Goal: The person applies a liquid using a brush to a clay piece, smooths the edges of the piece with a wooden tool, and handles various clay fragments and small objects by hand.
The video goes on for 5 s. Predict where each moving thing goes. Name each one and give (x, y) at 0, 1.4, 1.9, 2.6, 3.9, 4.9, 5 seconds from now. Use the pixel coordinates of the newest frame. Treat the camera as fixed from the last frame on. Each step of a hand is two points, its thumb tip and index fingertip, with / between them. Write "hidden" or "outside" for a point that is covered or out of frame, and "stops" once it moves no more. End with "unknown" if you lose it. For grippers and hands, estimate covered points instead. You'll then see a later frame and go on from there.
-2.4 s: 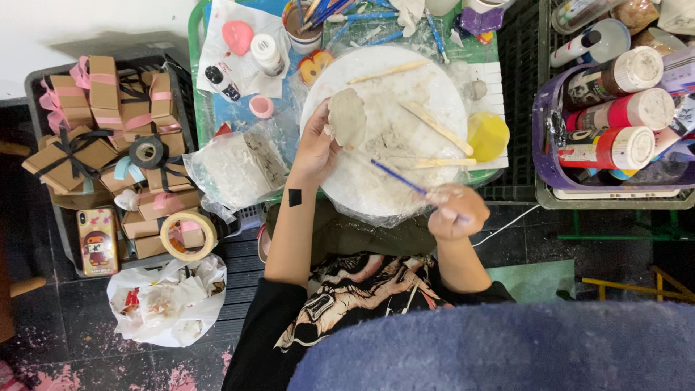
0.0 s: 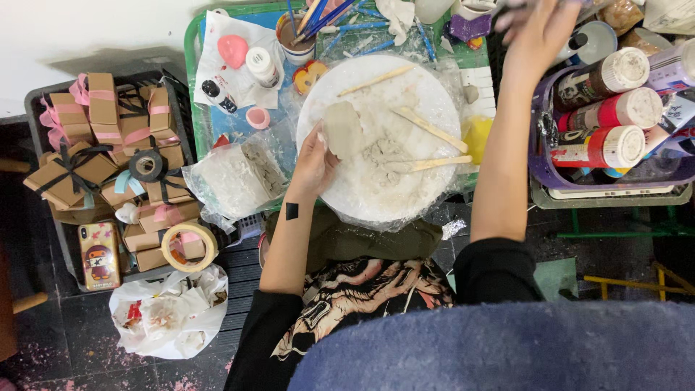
flat scalloped gray clay piece: (343, 130) (343, 133) (339, 136) (344, 144) (351, 149) (359, 148) (359, 148)
blue paintbrush: hidden (419, 185) (436, 172) (413, 160) (440, 151) (447, 173) (450, 172)
left hand: (322, 135)/(337, 115) (321, 136)/(341, 114) (325, 149)/(343, 113) (333, 162)/(349, 119) (353, 173)/(352, 126) (373, 172)/(354, 125) (372, 172)/(355, 126)

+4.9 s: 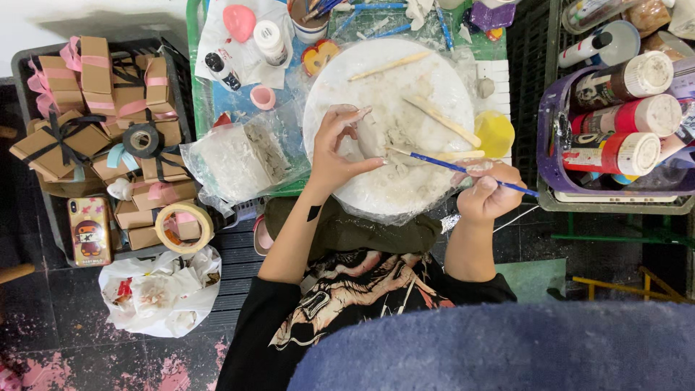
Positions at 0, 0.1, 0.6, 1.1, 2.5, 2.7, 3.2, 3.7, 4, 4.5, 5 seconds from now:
flat scalloped gray clay piece: (370, 137) (370, 137) (374, 140) (380, 150) (348, 137) (347, 136) (351, 135) (350, 134) (349, 132) (342, 112) (342, 128)
blue paintbrush: (462, 169) (465, 168) (476, 148) (472, 110) (437, 178) (445, 159) (440, 173) (448, 183) (453, 188) (462, 167) (426, 154)
left hand: (383, 163)/(367, 112) (382, 163)/(368, 113) (385, 167)/(374, 116) (385, 177)/(381, 127) (348, 140)/(355, 109) (331, 144)/(353, 108) (343, 158)/(350, 102) (348, 158)/(351, 101) (349, 156)/(343, 100) (351, 138)/(325, 72) (336, 158)/(312, 103)
right hand: (488, 183)/(481, 169) (491, 179)/(484, 166) (518, 140)/(501, 142) (517, 97)/(499, 102) (461, 184)/(448, 178) (466, 175)/(451, 166) (465, 186)/(455, 175) (467, 194)/(452, 186) (472, 194)/(460, 187) (492, 177)/(481, 168) (440, 157)/(445, 159)

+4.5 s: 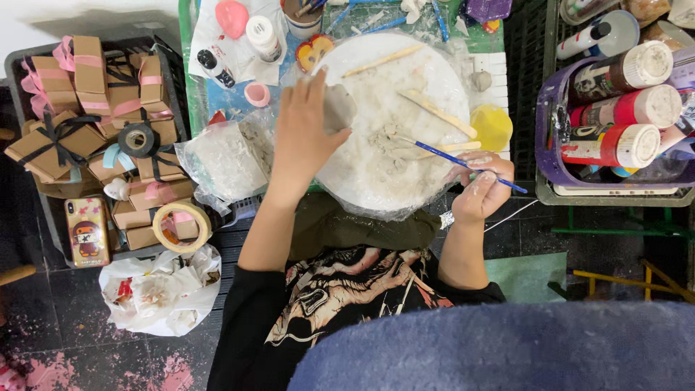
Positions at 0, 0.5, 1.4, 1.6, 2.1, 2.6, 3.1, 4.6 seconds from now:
flat scalloped gray clay piece: (338, 109) (328, 121) stops
blue paintbrush: (460, 163) (423, 150) (420, 146) (418, 147) (396, 178) (401, 172) (409, 163) (381, 178)
left hand: (347, 134)/(320, 67) (332, 155)/(307, 99) (330, 155)/(305, 107) (330, 155)/(305, 107) (333, 158)/(307, 112) (333, 159)/(306, 115) (332, 163)/(306, 118) (325, 160)/(304, 120)
right hand: (490, 173)/(479, 164) (438, 153)/(443, 155) (438, 148)/(435, 149) (435, 151)/(433, 153) (407, 180)/(407, 181) (418, 173)/(415, 175) (425, 160)/(423, 162) (380, 180)/(386, 177)

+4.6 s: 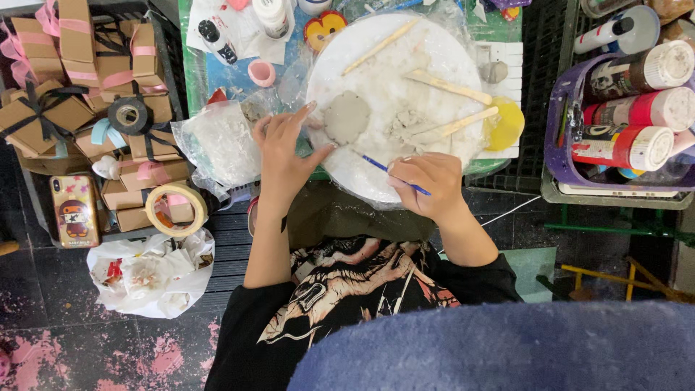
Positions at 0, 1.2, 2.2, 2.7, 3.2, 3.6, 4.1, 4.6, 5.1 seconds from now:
blue paintbrush: (390, 172) (381, 158) (368, 133) (393, 113) (416, 93) (435, 78) (477, 69) (490, 76) (489, 77)
left hand: (330, 149)/(311, 106) (322, 139)/(311, 109) (313, 136)/(313, 114) (325, 130)/(315, 114) (322, 136)/(305, 103) (329, 143)/(307, 99) (324, 146)/(315, 101) (331, 157)/(315, 113) (330, 143)/(311, 97)
right hand: (388, 173)/(395, 170) (375, 160)/(388, 156) (368, 136)/(377, 131) outside unknown

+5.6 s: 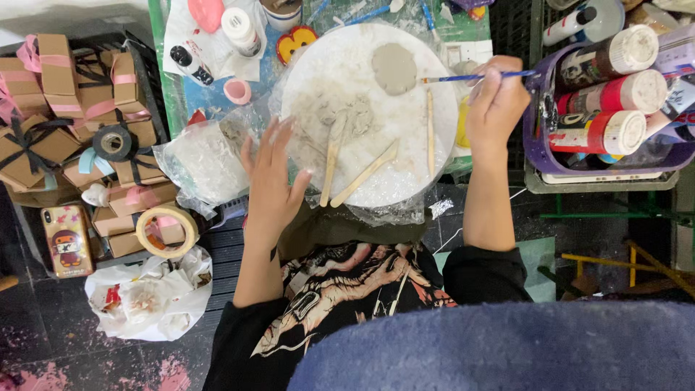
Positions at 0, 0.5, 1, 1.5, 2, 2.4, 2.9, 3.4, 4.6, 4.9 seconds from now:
blue paintbrush: (478, 76) (465, 81) (465, 95) (456, 92) (444, 101) (430, 109) (457, 86) (456, 82) (497, 62) (472, 77)
right hand: (494, 65)/(484, 69) (483, 70)/(474, 75) (474, 87)/(464, 95) (464, 86)/(455, 94) (465, 86)/(456, 93) (437, 113)/(435, 114) (482, 78)/(468, 79) (478, 71)/(466, 76) (519, 46)/(502, 54) (486, 63)/(478, 70)

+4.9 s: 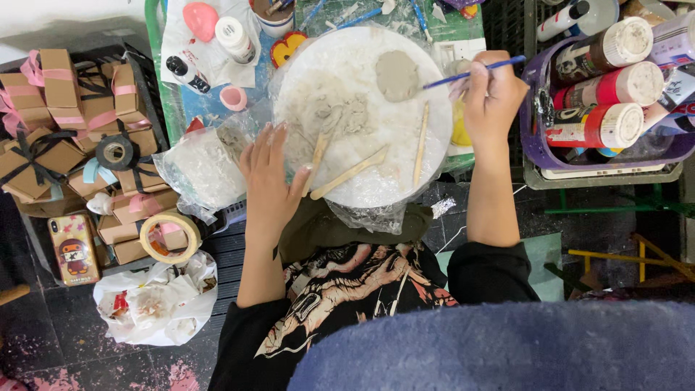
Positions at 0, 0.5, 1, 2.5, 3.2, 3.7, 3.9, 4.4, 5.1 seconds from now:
flat scalloped gray clay piece: (397, 76) (397, 76) (397, 76) (397, 76) (442, 110) (448, 109) (443, 119) (433, 123) (326, 150)
blue paintbrush: (467, 75) (505, 68) (497, 109) (511, 113) (520, 126) (497, 123) (497, 126) (510, 131) (391, 189)
left hand: (307, 169)/(282, 128) (301, 155)/(271, 116) (316, 168)/(292, 124) (381, 156)/(383, 110) (400, 132)/(443, 84) (402, 136)/(435, 87) (406, 149)/(426, 82) (397, 159)/(405, 76) (329, 179)/(333, 102)
right hand: (480, 61)/(473, 68) (528, 61)/(514, 65) (516, 88)/(501, 99) (540, 103)/(522, 108) (558, 122)/(543, 122) (529, 120)/(516, 120) (527, 123)/(514, 122) (547, 133)/(531, 129) (408, 201)/(400, 189)

